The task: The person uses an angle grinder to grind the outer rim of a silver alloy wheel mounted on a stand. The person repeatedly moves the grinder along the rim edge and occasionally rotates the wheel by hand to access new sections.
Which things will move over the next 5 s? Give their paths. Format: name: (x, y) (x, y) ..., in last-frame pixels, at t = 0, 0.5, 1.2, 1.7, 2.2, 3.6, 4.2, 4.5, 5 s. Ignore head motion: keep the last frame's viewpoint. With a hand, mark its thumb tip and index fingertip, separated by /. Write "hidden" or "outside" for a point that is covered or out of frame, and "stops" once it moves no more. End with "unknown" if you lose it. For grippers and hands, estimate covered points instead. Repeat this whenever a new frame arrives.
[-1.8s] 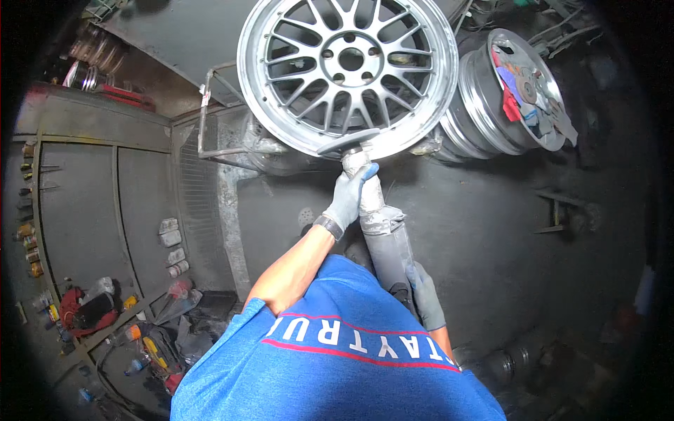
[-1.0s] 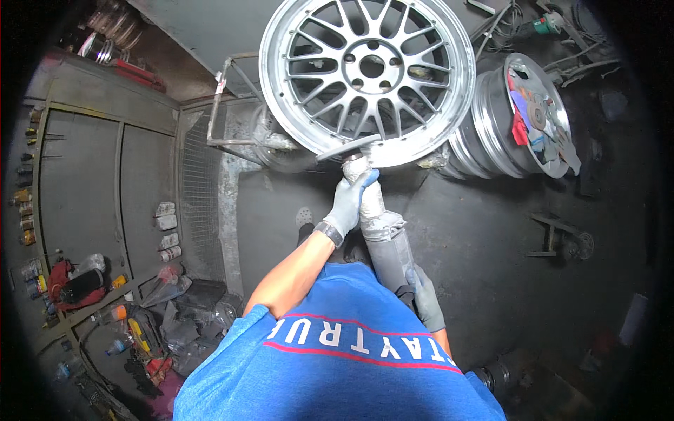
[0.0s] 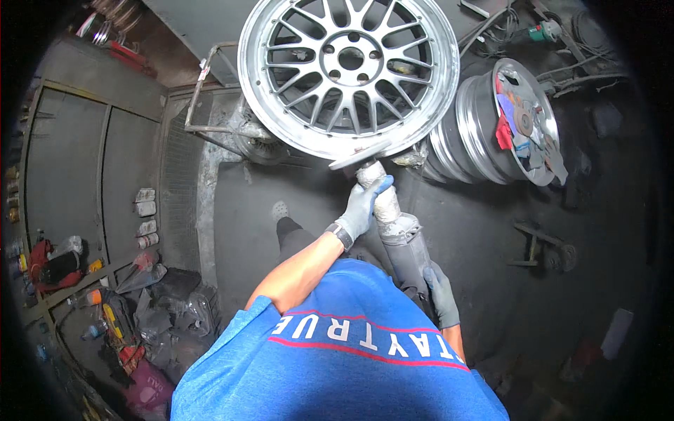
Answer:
grey angle grinder with disc: (397, 227) (347, 210) (390, 225) (351, 214) (413, 221) (444, 203) (422, 212) (379, 226) (383, 225)
left hand: (386, 180)/(386, 177) (329, 160)/(329, 158) (386, 171)/(381, 169) (338, 161)/(339, 156) (405, 169)/(404, 166) (426, 155)/(426, 151) (407, 164)/(406, 161) (379, 174)/(375, 169) (381, 174)/(376, 172)
right hand: (426, 270)/(422, 261) (384, 250)/(376, 246) (419, 267)/(407, 264) (386, 257)/(375, 255) (440, 265)/(430, 262) (479, 236)/(471, 233) (453, 248)/(444, 245) (404, 268)/(390, 265) (411, 266)/(401, 263)

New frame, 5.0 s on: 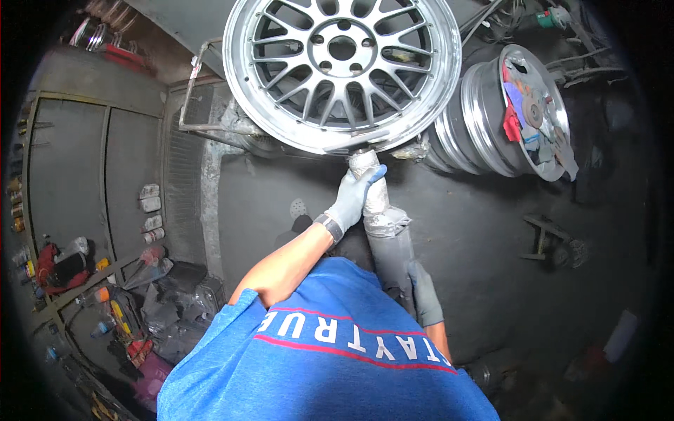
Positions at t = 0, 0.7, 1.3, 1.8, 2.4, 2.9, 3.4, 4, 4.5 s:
grey angle grinder with disc: (383, 221) (408, 214) (413, 213) (426, 209) (421, 210) (416, 214) (388, 206) (407, 214) (328, 206)
left hand: (379, 168)/(375, 166) (390, 165)/(388, 164) (395, 165)/(392, 159) (404, 166)/(403, 159) (400, 170)/(398, 163) (397, 174)/(396, 170) (363, 159)/(360, 155) (395, 159)/(391, 156) (310, 156)/(310, 155)
right hand: (412, 263)/(403, 259) (443, 250)/(437, 244) (449, 248)/(442, 240) (462, 238)/(455, 230) (456, 237)/(450, 228) (451, 242)/(442, 235) (432, 233)/(422, 233) (442, 250)/(426, 253) (365, 245)/(366, 233)

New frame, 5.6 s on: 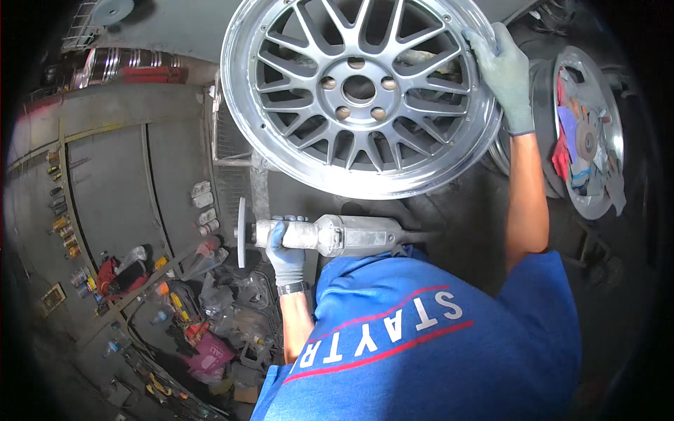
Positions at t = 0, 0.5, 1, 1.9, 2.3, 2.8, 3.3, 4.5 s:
grey angle grinder with disc: (329, 236) (318, 234) (336, 238) (445, 248) (415, 256) (361, 250) (400, 256) (377, 247)
left hand: (276, 227)/(281, 218) (275, 215)/(279, 206) (309, 209)/(311, 204) (443, 193)/(445, 193) (421, 203)/(420, 202) (374, 205)/(374, 199) (406, 206)/(404, 201) (376, 197)/(376, 194)
right hand: (470, 36)/(483, 36) (461, 146)/(467, 144) (365, 267)/(374, 245) (461, 298)/(463, 279) (425, 305)/(430, 287) (366, 302)/(369, 285) (411, 305)/(417, 288) (395, 295)/(398, 279)

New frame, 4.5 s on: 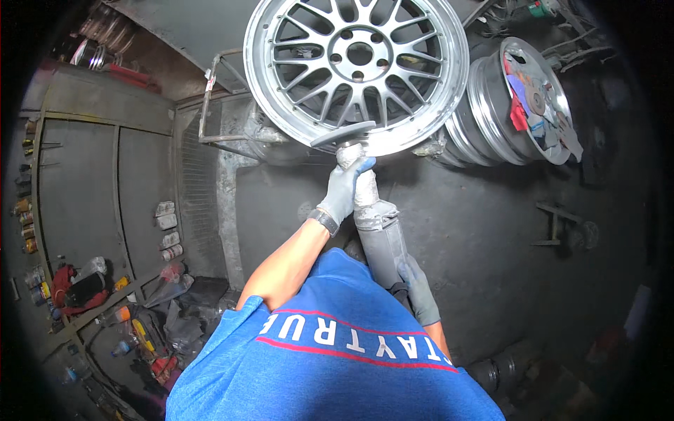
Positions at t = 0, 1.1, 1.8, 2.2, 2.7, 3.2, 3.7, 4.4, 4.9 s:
grey angle grinder with disc: (374, 215) (380, 204) (425, 213) (385, 202) (440, 215) (394, 208) (417, 210) (387, 206) (411, 220)
left hand: (370, 160)/(368, 160) (361, 152)/(362, 154) (411, 165)/(408, 165) (361, 158)/(362, 158) (430, 170)/(426, 166) (375, 166)/(373, 165) (401, 162)/(397, 162) (367, 160)/(365, 159) (398, 174)/(396, 173)
right hand: (402, 264)/(397, 253) (419, 245)/(413, 235) (455, 250)/(452, 235) (424, 238)/(421, 223) (463, 252)/(462, 235) (430, 241)/(428, 225) (450, 246)/(445, 234) (425, 241)/(421, 230) (440, 253)/(439, 239)

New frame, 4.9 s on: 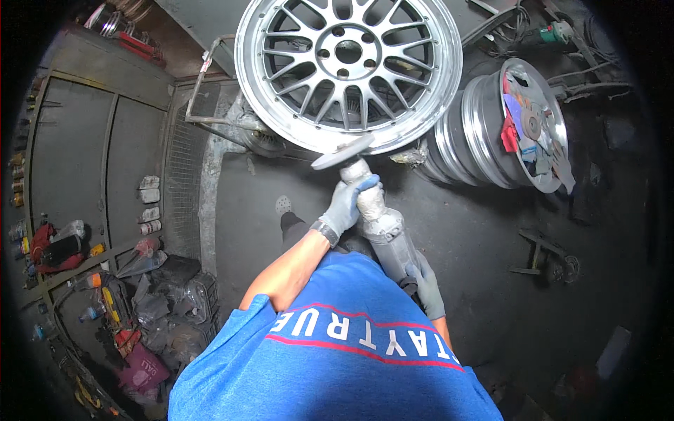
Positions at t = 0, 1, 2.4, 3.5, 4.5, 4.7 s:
grey angle grinder with disc: (381, 226) (324, 211) (308, 213) (276, 226) (365, 220) (387, 221)
left hand: (373, 178)/(372, 177) (318, 161)/(316, 160) (292, 178)/(290, 172) (242, 204)/(242, 197) (361, 169)/(359, 168) (387, 166)/(384, 169)
right hand: (407, 265)/(409, 251) (354, 255)/(352, 244) (346, 243)/(342, 232) (438, 94)/(449, 107) (397, 254)/(381, 252) (408, 273)/(401, 260)

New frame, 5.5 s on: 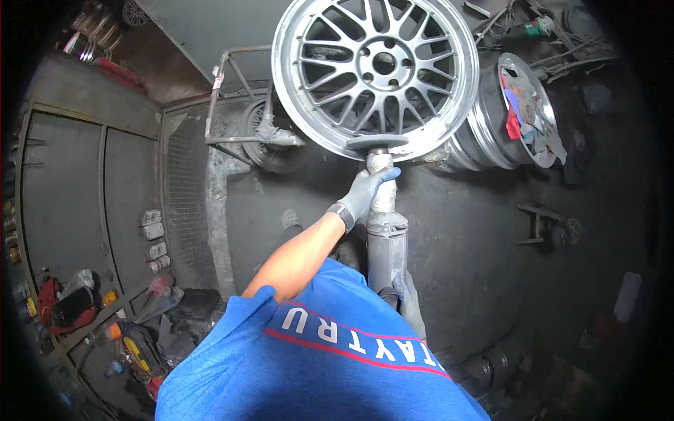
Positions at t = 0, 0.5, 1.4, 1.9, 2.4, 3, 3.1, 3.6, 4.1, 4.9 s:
grey angle grinder with disc: (385, 224) (358, 221) (399, 225) (373, 220) (408, 227) (376, 212) (388, 215) (427, 221) (376, 204) (425, 223)
left hand: (397, 171)/(391, 172) (371, 167)/(369, 166) (400, 170)/(395, 171) (377, 166)/(372, 165) (407, 173)/(401, 173) (365, 158)/(364, 159) (378, 164)/(376, 164) (418, 172)/(414, 173) (357, 153)/(357, 153) (416, 177)/(414, 177)
right hand: (397, 278)/(394, 265) (370, 276)/(362, 264) (418, 273)/(413, 260) (393, 272)/(385, 260) (429, 274)/(424, 260) (405, 258)/(401, 242) (416, 259)/(412, 244) (451, 261)/(446, 247) (409, 243)/(404, 228) (448, 258)/(444, 242)

